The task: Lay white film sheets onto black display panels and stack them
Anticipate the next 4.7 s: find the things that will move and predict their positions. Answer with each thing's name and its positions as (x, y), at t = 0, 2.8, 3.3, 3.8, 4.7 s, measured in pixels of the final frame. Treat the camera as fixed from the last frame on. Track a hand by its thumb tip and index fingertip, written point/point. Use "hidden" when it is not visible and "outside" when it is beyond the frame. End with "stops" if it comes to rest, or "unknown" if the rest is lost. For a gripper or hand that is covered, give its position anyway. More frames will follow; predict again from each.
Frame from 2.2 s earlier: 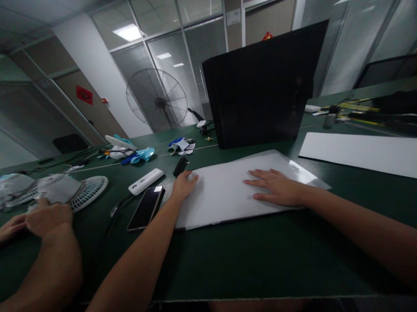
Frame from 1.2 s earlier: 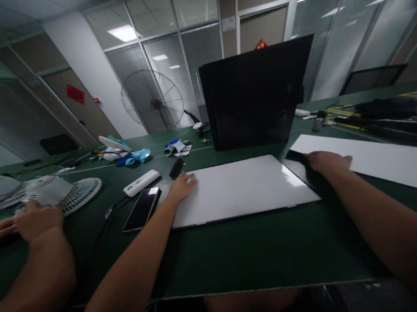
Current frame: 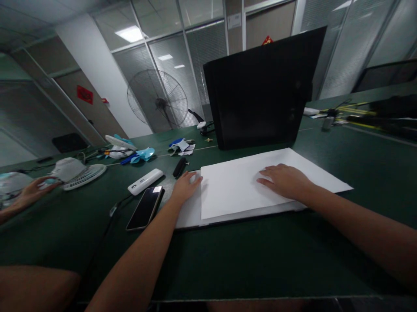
black display panel: (241, 194) (247, 192) (276, 181) (275, 174) (377, 225)
opaque white sheet: (264, 184) (247, 186) (275, 176) (275, 169) (383, 217)

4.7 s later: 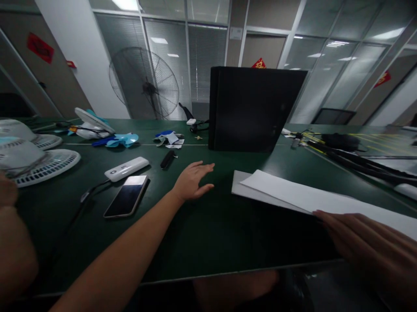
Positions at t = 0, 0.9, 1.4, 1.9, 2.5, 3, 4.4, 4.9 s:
black display panel: (323, 212) (330, 171) (323, 159) (322, 161) (329, 173) (253, 227) (218, 192) (218, 192)
opaque white sheet: (329, 203) (350, 167) (297, 158) stops
left hand: (215, 186)/(217, 168) (202, 172)/(202, 168) (202, 172)/(202, 169) (201, 172)/(201, 169) (195, 166)/(197, 169) (189, 163)/(190, 170) (197, 199)/(197, 178) (193, 184)/(194, 174)
right hand: (339, 246)/(328, 220) (348, 181)/(332, 174) (366, 153)/(355, 146) (355, 152)/(349, 146) (359, 153)/(351, 149) (266, 292)/(243, 260) unknown

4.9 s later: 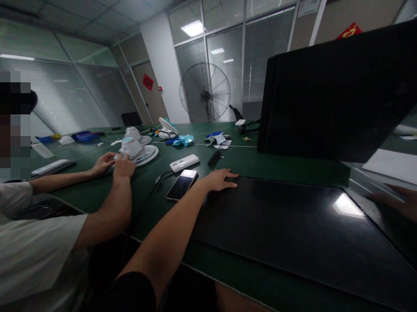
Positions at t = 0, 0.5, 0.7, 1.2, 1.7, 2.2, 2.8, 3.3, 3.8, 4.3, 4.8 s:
translucent film sheet: hidden (416, 185) outside (383, 216) (348, 227) (301, 220) (261, 202) (266, 201) stops
translucent film sheet: hidden hidden hidden hidden outside outside outside outside outside outside (263, 215)
left hand: (236, 186)/(237, 176) (241, 188)/(234, 171) (240, 185)/(230, 171) (247, 190)/(236, 171) (242, 180)/(234, 169) (244, 183)/(235, 169) (225, 173)/(222, 171) (229, 175)/(213, 175) (227, 173)/(216, 174) (226, 173)/(217, 173) (234, 175)/(218, 173)

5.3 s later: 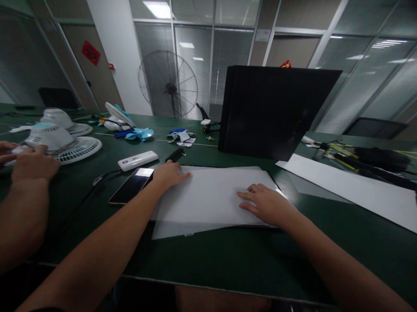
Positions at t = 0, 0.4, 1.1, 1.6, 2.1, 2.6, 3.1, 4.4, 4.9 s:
opaque white sheet: (351, 186) (351, 186) (351, 186) (351, 186) (351, 186) (351, 186) (351, 186) (328, 212) (248, 197)
translucent film sheet: (316, 187) (316, 187) (316, 187) (327, 190) (285, 193) (251, 194) (223, 195) stops
right hand: (242, 202)/(237, 193) (245, 200)/(242, 192) (283, 176)/(284, 170) (298, 182)/(305, 183) (250, 185)/(253, 186) (251, 191)/(251, 188) (232, 207)/(230, 203) (263, 186)/(264, 191) (217, 225)/(211, 220)

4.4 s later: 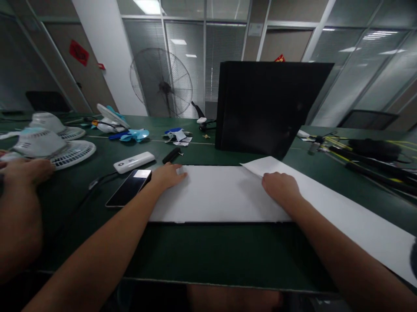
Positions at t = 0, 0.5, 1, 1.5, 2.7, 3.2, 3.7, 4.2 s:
black display panel: (220, 192) (220, 192) (220, 192) (220, 192) (221, 192) (224, 194) (305, 202) (326, 236)
opaque white sheet: (323, 204) (243, 195) (222, 192) (222, 192) (221, 190) (223, 192) (306, 200) (336, 241)
left hand: (186, 173)/(180, 166) (192, 171)/(181, 167) (182, 173)/(181, 164) (191, 175)/(183, 167) (188, 176)/(181, 166) (188, 177)/(183, 165) (215, 204)/(226, 184) (220, 195)/(232, 194)
right hand: (260, 182)/(261, 186) (216, 223)/(210, 218) (252, 184)/(254, 182) (262, 177)/(268, 175) (274, 173)/(270, 167) (272, 177)/(271, 169) (400, 197)/(383, 206) (407, 258)/(391, 248)

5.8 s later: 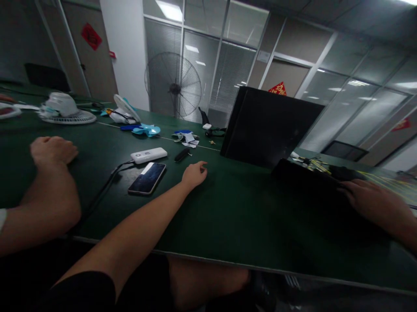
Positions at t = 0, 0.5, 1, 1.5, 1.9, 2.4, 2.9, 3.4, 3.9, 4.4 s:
black display panel: hidden (280, 213) (234, 199) (236, 193) stops
translucent film sheet: hidden (319, 194) (319, 194) (303, 193) (299, 192) (302, 194) (306, 196) (291, 182) (263, 188) (242, 192)
left hand: (206, 171)/(208, 164) (200, 160)/(202, 164) (212, 185)/(212, 174) (209, 180)/(205, 168) (210, 180)/(203, 168) (210, 181)/(205, 168) (210, 180)/(207, 168) (212, 168)/(204, 165) (210, 178)/(211, 159) (206, 172)/(200, 175)

